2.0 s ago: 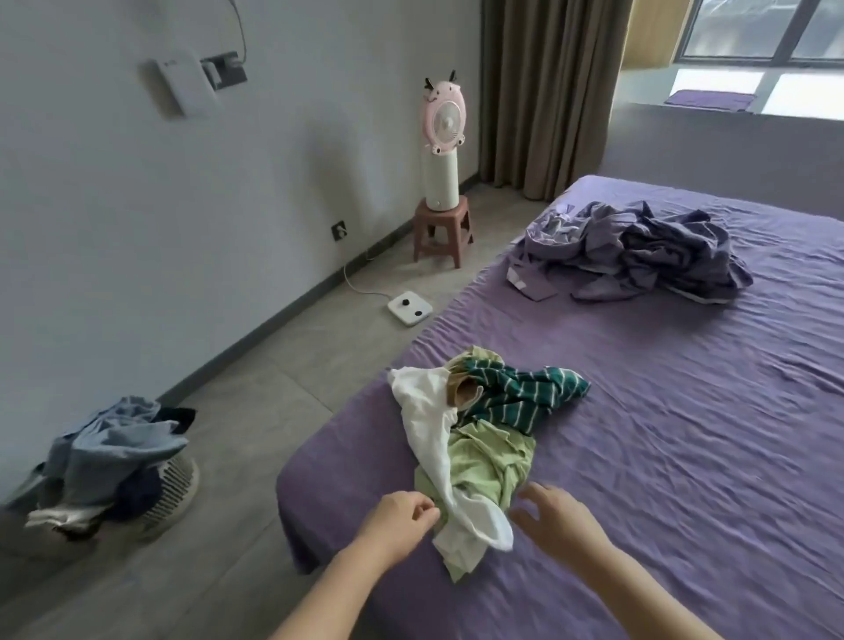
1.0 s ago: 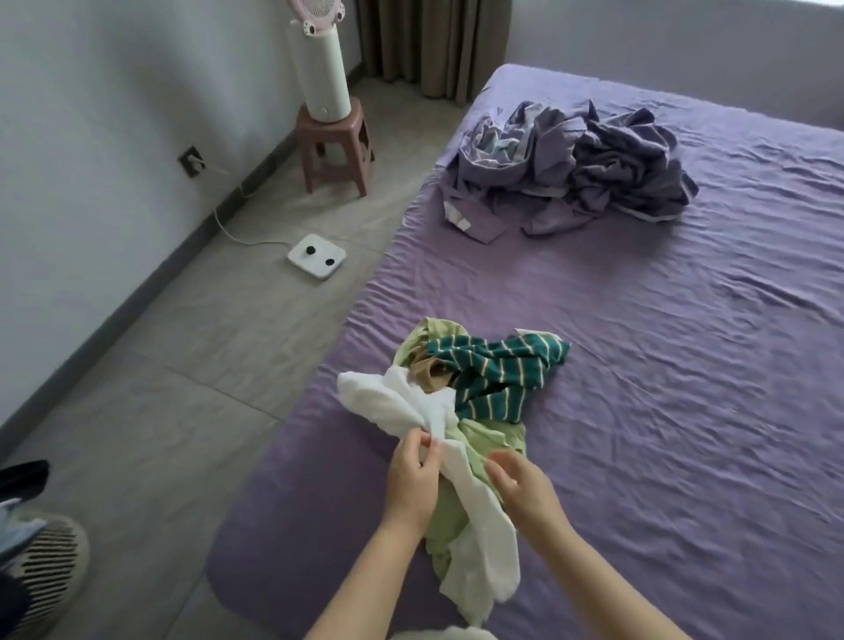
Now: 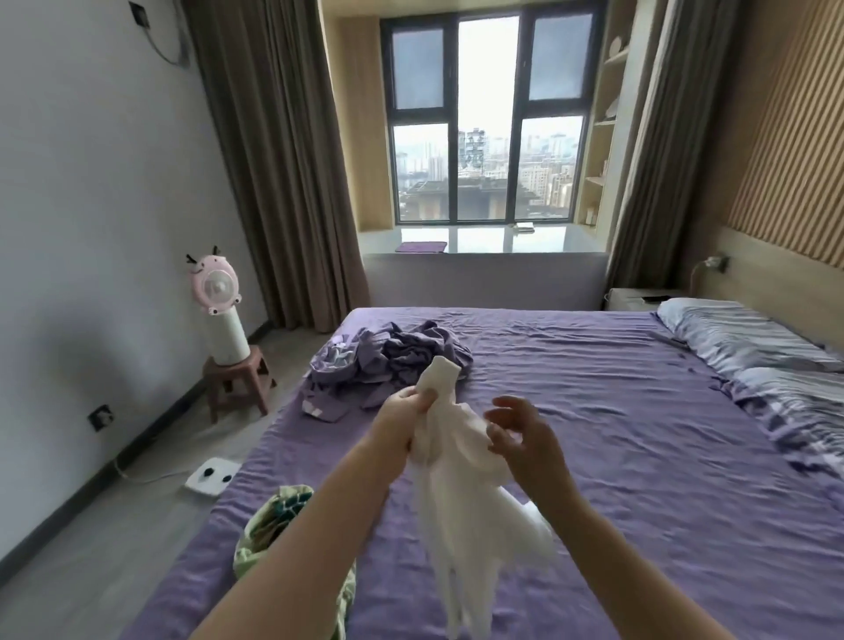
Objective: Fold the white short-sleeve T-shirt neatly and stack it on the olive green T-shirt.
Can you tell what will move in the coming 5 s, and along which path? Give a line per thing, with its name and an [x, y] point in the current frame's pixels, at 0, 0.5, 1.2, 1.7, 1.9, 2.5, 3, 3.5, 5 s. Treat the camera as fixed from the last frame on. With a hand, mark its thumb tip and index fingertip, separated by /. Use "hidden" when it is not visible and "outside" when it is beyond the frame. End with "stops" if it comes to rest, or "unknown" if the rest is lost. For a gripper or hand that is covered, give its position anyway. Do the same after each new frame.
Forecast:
white short-sleeve T-shirt: [464, 495] [470, 491] [497, 552] [590, 562] [629, 562] [684, 618] outside outside [546, 573]
left hand: [434, 394]/[444, 398] [439, 342]/[433, 352] [522, 408]/[504, 414] [522, 382]/[504, 395] [522, 371]/[518, 392] [534, 441]/[522, 457] [535, 493]/[527, 523] [499, 539]/[501, 543] [563, 514]/[571, 498]
right hand: [487, 427]/[489, 402] [529, 398]/[530, 406] [544, 485]/[558, 495] [713, 494]/[743, 525] [723, 458]/[770, 505] [763, 486]/[778, 510] [758, 513]/[773, 536] [669, 573]/[687, 585] [597, 545]/[603, 544]

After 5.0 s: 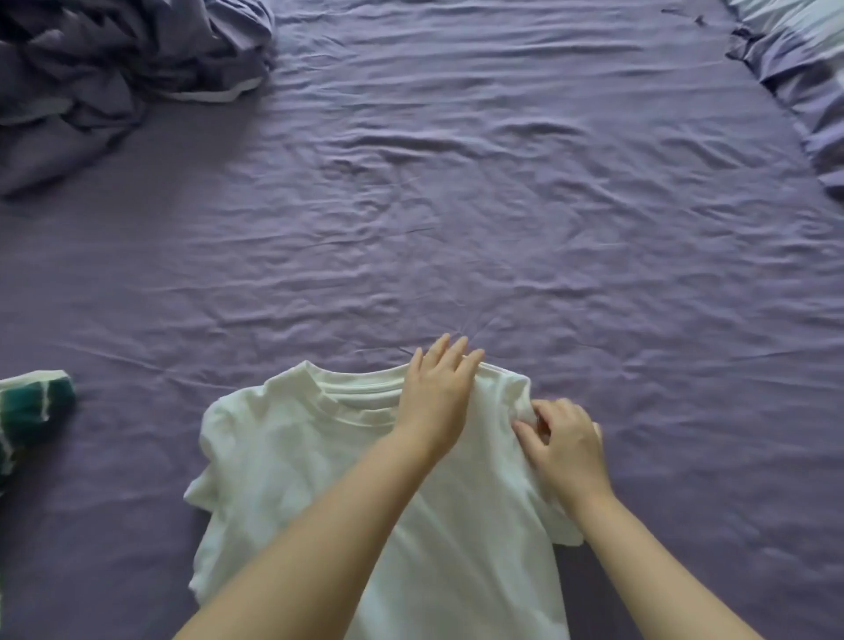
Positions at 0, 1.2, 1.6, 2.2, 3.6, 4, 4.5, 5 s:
white short-sleeve T-shirt: [415, 528] [419, 552] [400, 561] [385, 571] [387, 585] [402, 574] [409, 571] [397, 552]
left hand: [457, 376]/[475, 339] [263, 453]/[245, 401] [244, 495]/[234, 481] [198, 490]/[184, 483] [206, 476]/[221, 464] [305, 510]/[283, 448] [444, 502]/[427, 438] [560, 489]/[538, 413]
right hand: [516, 424]/[527, 417] [316, 544]/[316, 482] [265, 523]/[270, 460] [238, 514]/[252, 450] [290, 525]/[309, 464] [354, 527]/[365, 463] [543, 461]/[534, 415] [582, 448]/[585, 421]

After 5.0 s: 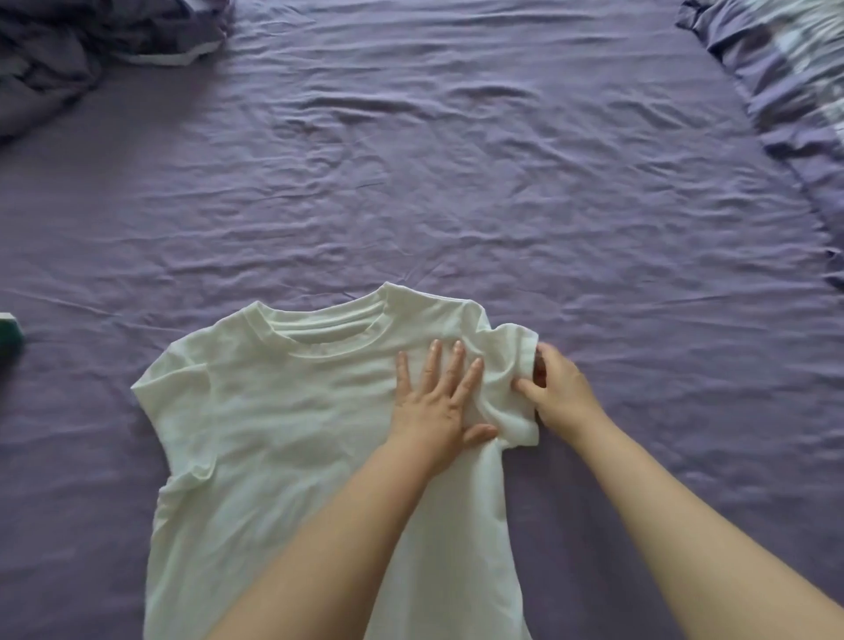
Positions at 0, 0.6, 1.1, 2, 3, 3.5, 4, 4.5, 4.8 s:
white short-sleeve T-shirt: [336, 482] [335, 483] [347, 519] [354, 582] [332, 614] [339, 518] [336, 496] [321, 439] [321, 411]
left hand: [495, 421]/[477, 351] [427, 403]/[411, 355] [390, 442]/[368, 386] outside outside [374, 625]/[376, 590] [220, 495]/[201, 519] [163, 354]/[149, 361] [144, 332]/[161, 325]
right hand: [517, 383]/[523, 359] [456, 367]/[462, 345] [427, 415]/[435, 365] outside outside [391, 616]/[385, 607] [456, 472]/[458, 476] [458, 329]/[466, 330] [465, 280]/[465, 274]

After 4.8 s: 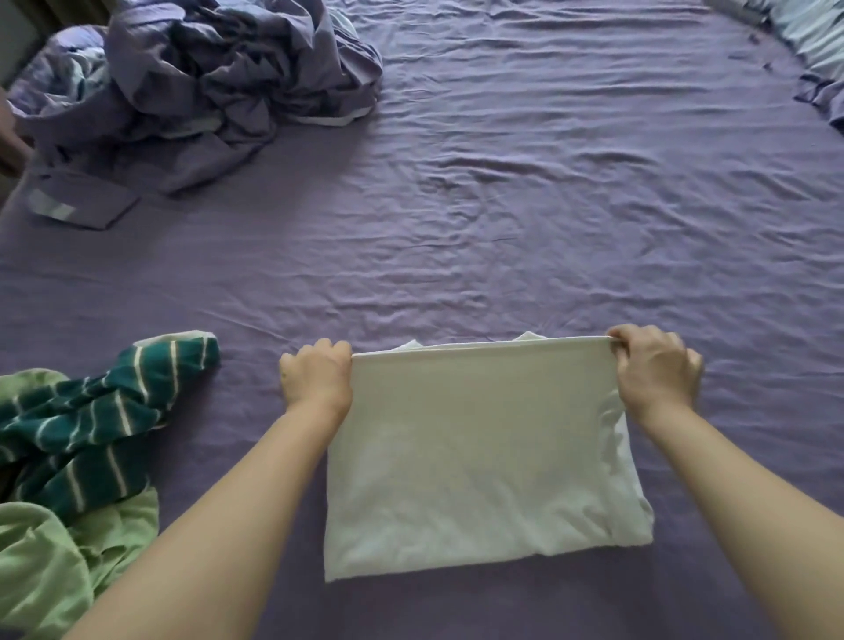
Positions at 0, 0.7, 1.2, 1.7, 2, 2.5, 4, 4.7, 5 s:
white short-sleeve T-shirt: [481, 449] [478, 449] [463, 451] [485, 461] [486, 461] [488, 461] [399, 471] outside hidden
left hand: [332, 362]/[339, 356] [502, 439]/[471, 373] [567, 514]/[574, 474] [629, 566]/[605, 501] [631, 494]/[618, 462] [584, 389]/[592, 399] [356, 430]/[348, 430] outside unknown
right hand: [620, 341]/[615, 334] [552, 414]/[562, 367] [607, 514]/[632, 478] [672, 517]/[671, 519] [643, 492]/[646, 470] [591, 467]/[590, 409] [439, 455]/[441, 447] outside unknown

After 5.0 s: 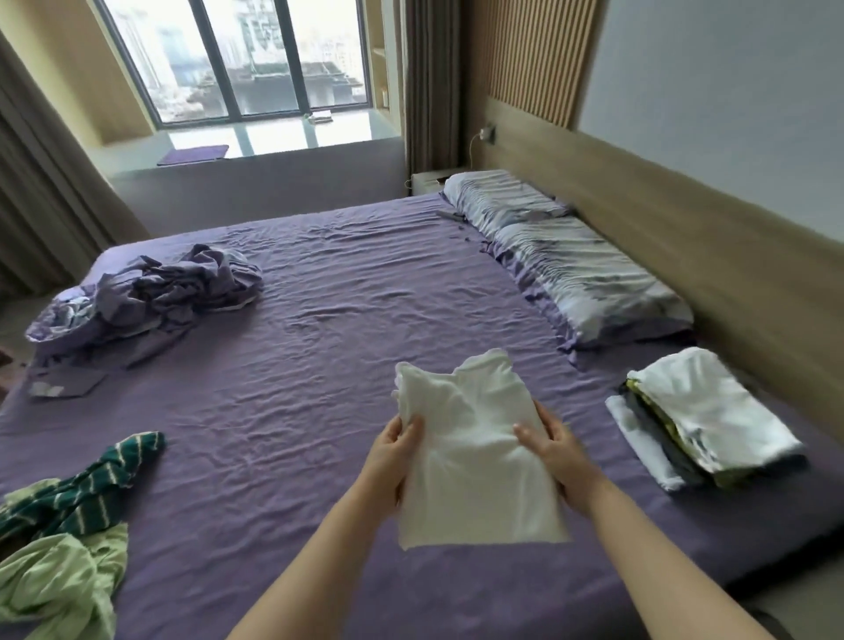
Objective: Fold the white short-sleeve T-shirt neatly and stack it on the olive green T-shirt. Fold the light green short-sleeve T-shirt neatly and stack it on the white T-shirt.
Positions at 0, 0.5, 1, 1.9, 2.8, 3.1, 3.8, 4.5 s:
white short-sleeve T-shirt: [475, 451] [718, 478] [722, 418] [726, 390] [716, 400] [716, 400] hidden hidden
left hand: [423, 418]/[431, 412] [652, 420]/[657, 406] [670, 370]/[677, 361] [689, 387]/[676, 381] [676, 410]/[659, 410] [608, 448]/[591, 456] outside outside
right hand: [513, 427]/[511, 402] [771, 444]/[779, 395] [764, 405]/[775, 369] [746, 378]/[732, 339] [741, 393]/[718, 368] [649, 424]/[645, 416] outside [47, 623]/[73, 597]

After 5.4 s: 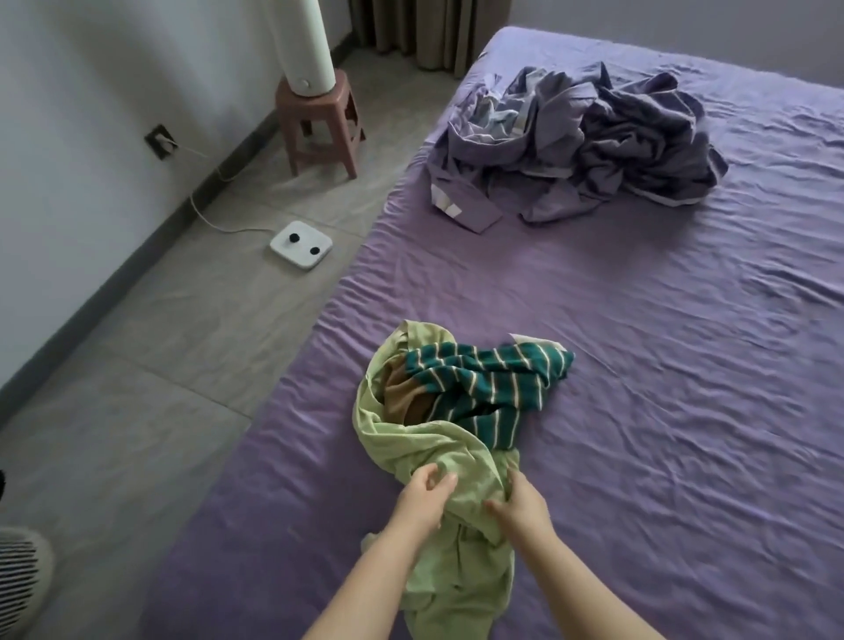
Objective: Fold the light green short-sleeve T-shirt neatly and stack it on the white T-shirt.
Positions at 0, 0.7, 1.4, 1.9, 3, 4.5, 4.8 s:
light green short-sleeve T-shirt: [455, 482] [462, 530] hidden hidden hidden hidden hidden
left hand: [452, 471]/[437, 462] [439, 383]/[445, 394] unknown
right hand: [484, 497]/[491, 471] [579, 500]/[558, 481] unknown

